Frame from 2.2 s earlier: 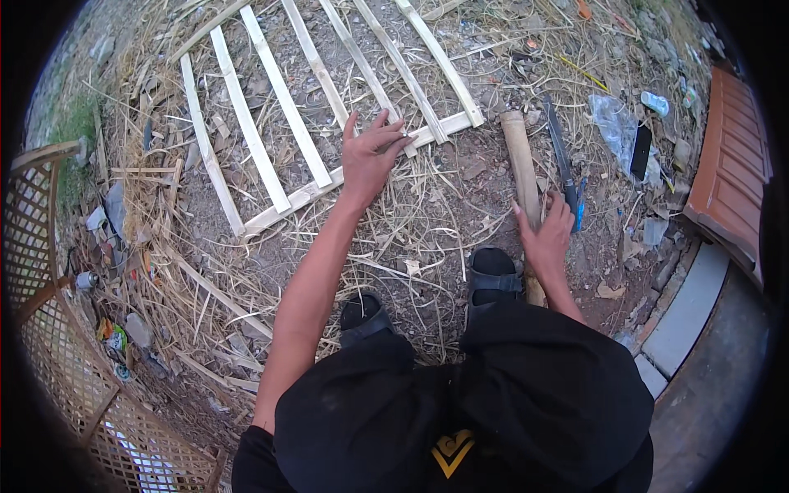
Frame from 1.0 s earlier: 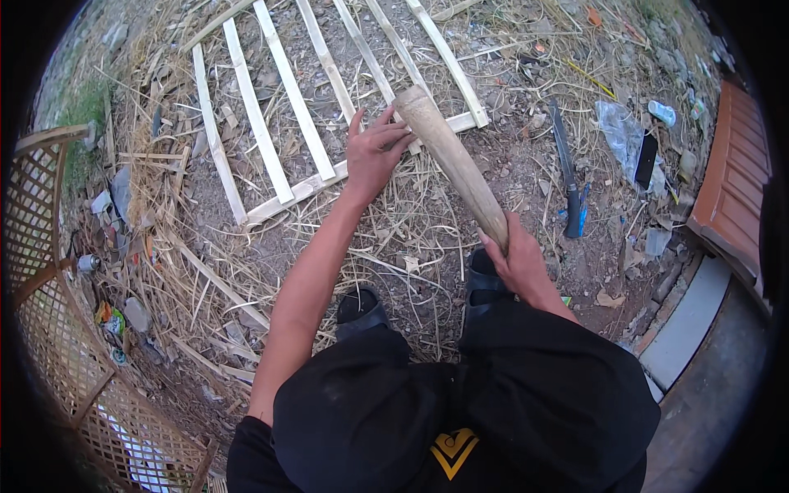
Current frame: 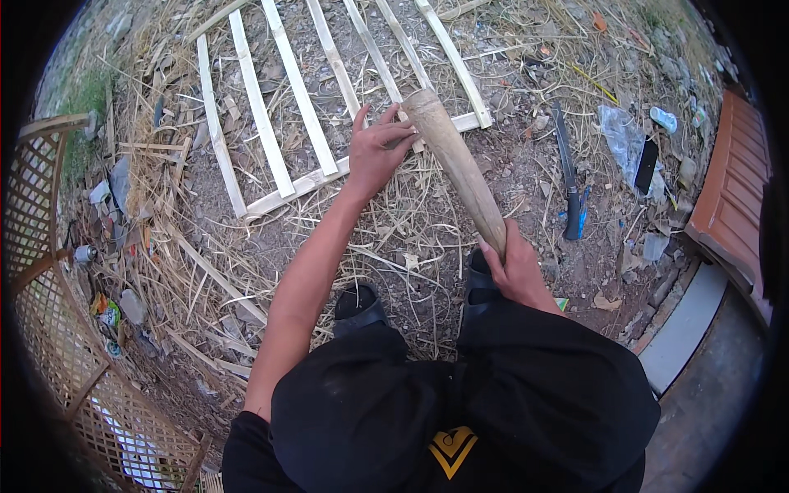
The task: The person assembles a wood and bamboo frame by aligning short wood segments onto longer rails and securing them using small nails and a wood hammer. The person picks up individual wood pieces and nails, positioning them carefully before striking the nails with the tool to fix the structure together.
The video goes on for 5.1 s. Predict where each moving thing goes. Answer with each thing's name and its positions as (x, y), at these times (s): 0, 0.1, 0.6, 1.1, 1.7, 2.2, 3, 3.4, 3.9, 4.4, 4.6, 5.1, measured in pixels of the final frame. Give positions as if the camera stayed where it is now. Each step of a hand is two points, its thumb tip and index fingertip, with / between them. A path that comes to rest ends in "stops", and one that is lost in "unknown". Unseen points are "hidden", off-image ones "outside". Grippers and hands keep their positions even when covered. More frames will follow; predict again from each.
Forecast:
thick wooden club: (470, 184) (468, 185) (470, 187) (472, 180) (476, 177) (476, 185) (485, 174) (484, 185) (493, 171) (479, 183) (476, 187) (492, 171)
right hand: (481, 241)/(496, 223) (481, 242)/(497, 224) (487, 241)/(502, 225) (485, 242)/(498, 225) (486, 244)/(499, 228) (491, 238)/(503, 226) (495, 241)/(505, 232) (492, 253)/(502, 234) (496, 240)/(508, 227) (497, 241)/(509, 231) (497, 240)/(510, 230) (500, 235)/(512, 217)

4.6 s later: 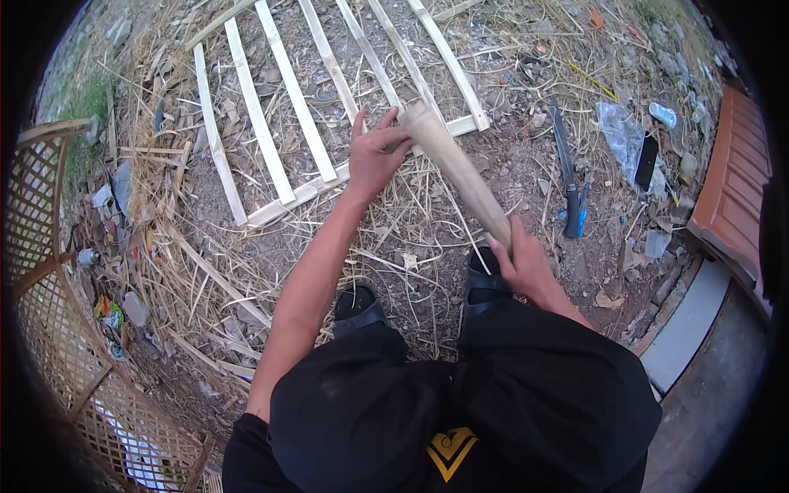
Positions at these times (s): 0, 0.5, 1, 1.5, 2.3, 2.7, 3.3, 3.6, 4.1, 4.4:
thick wooden club: (472, 186) (488, 169) (481, 188) (484, 178) (484, 178) (484, 163) (500, 164) (482, 167) (473, 186) (474, 186)
left hand: (411, 143)/(411, 137) (412, 143)/(410, 137) (412, 143)/(410, 137) (408, 142)/(407, 138) (411, 140)/(391, 100) (412, 142)/(392, 101) (413, 147)/(413, 137) (414, 145)/(411, 135) (423, 158)/(392, 103) (426, 160)/(395, 106)
right hand: (494, 238)/(507, 228) (497, 233)/(509, 215) (496, 242)/(513, 219) (495, 237)/(513, 219) (493, 226)/(512, 214) (495, 224)/(513, 213) (498, 222)/(512, 218) (488, 231)/(505, 219) stops

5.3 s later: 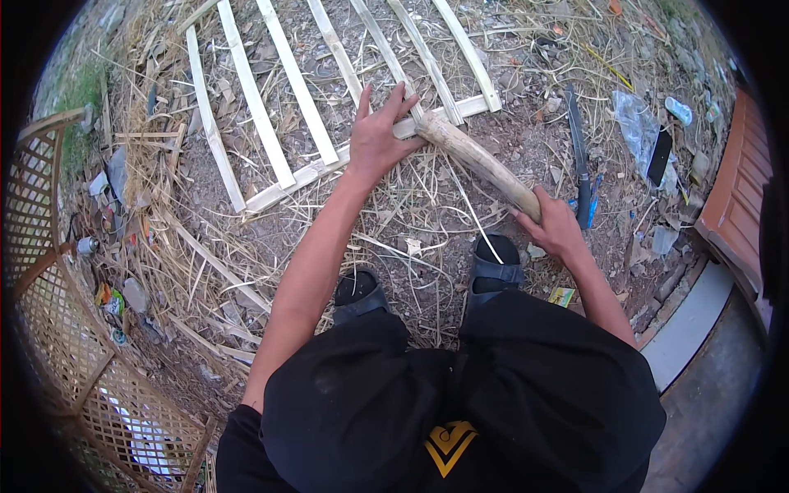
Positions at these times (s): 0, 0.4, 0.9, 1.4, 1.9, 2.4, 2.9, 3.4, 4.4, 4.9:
thick wooden club: (498, 175) (490, 179) (491, 182) (487, 175) (503, 148) (502, 156) (500, 161) (507, 163) (508, 171) (504, 154)
slatted bamboo frame: (339, 59) (339, 59) (339, 59) (339, 59) (339, 59) (339, 59) (339, 59) (340, 59) (321, 30) (325, 30)
left hand: (426, 138)/(401, 84) (427, 140)/(404, 86) (423, 139)/(406, 87) (423, 139)/(415, 86) (420, 137)/(401, 85) (422, 134)/(405, 82) (419, 140)/(402, 103) (414, 133)/(402, 114) (418, 130)/(414, 104) (423, 107)/(414, 84)
right hand: (515, 216)/(534, 201) (506, 221)/(524, 208) (505, 221)/(516, 222) (501, 222)/(522, 214) (506, 212)/(527, 199) (501, 207)/(523, 197) (510, 218)/(532, 203) (509, 221)/(528, 219) (508, 224)/(526, 223) (504, 209)/(520, 209)

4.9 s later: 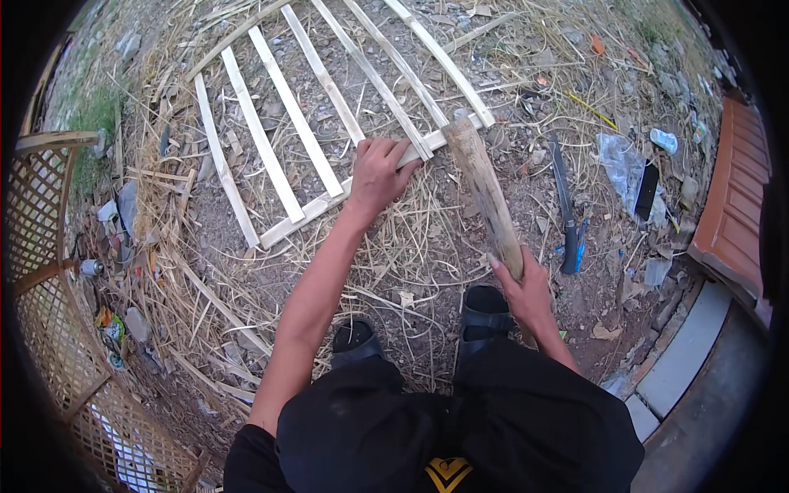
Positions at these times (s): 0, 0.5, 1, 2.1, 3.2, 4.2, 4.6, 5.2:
thick wooden club: (494, 208) (478, 208) (483, 198) (481, 195) (489, 196) (481, 192) (483, 186) (497, 230)
left hand: (418, 166)/(410, 144) (420, 167)/(417, 137) (423, 151)/(421, 142) (424, 145)/(421, 136) (426, 168)/(414, 125) (426, 171)/(409, 117) (423, 167)/(407, 104) (422, 173)/(415, 117)
right hand: (494, 261)/(510, 260) (479, 254)/(497, 247) (483, 249)/(500, 250) (480, 247)/(498, 248) (500, 253)/(518, 238) (498, 238)/(518, 224) (500, 238)/(517, 225) (507, 271)/(527, 264)

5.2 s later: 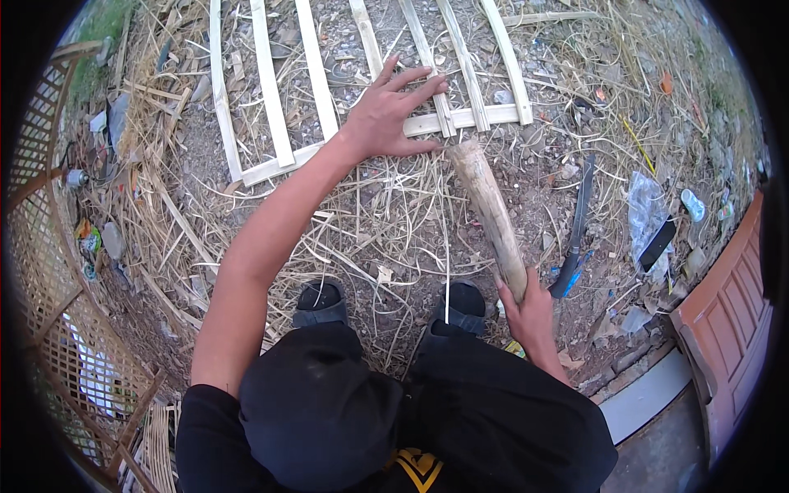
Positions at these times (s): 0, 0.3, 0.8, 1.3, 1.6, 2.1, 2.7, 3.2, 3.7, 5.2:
thick wooden club: (498, 228) (496, 213) (487, 227) (479, 218) (476, 215) (496, 191) (509, 176) (501, 204) (480, 220) (468, 211)
right hand: (495, 275)/(517, 272) (495, 267)/(515, 261) (489, 278)/(507, 275) (483, 275)/(501, 270) (473, 266)/(483, 267) (497, 250)/(519, 242) (496, 246)/(520, 234) (510, 257)/(533, 249) (480, 265)/(498, 264) (464, 264)/(479, 268)

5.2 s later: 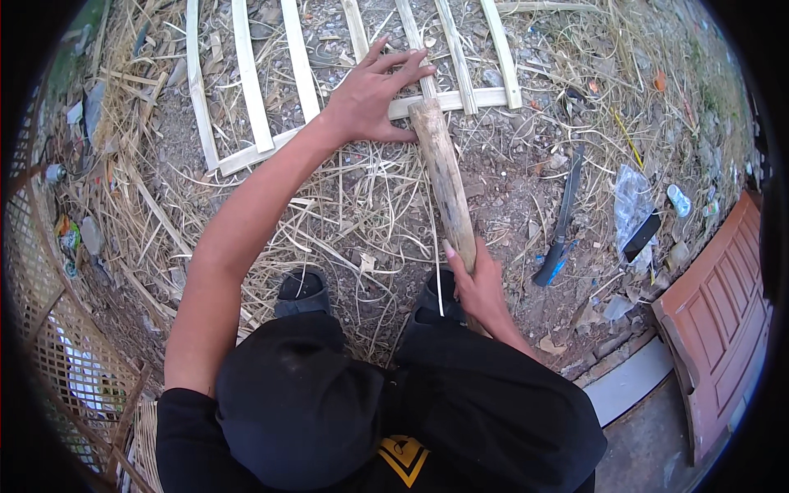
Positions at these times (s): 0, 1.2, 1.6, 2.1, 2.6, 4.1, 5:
thick wooden club: (450, 197) (478, 197) (478, 181) (493, 152) (510, 171) (516, 215) (501, 214)
slatted bamboo frame: (355, 27) (355, 27) (355, 27) (355, 27) (355, 27) (334, 4) outside
left hand: (413, 131)/(431, 57) (415, 134)/(431, 61) (400, 84)/(423, 57) (392, 82)/(414, 56) (398, 79)/(420, 53) (395, 116)/(388, 90) outside
right hand: (446, 251)/(460, 254) (471, 257)/(495, 244) (477, 242)/(501, 230) (483, 235)/(509, 229) (482, 242)/(505, 234) (487, 263)/(491, 262) (475, 262)/(482, 259)

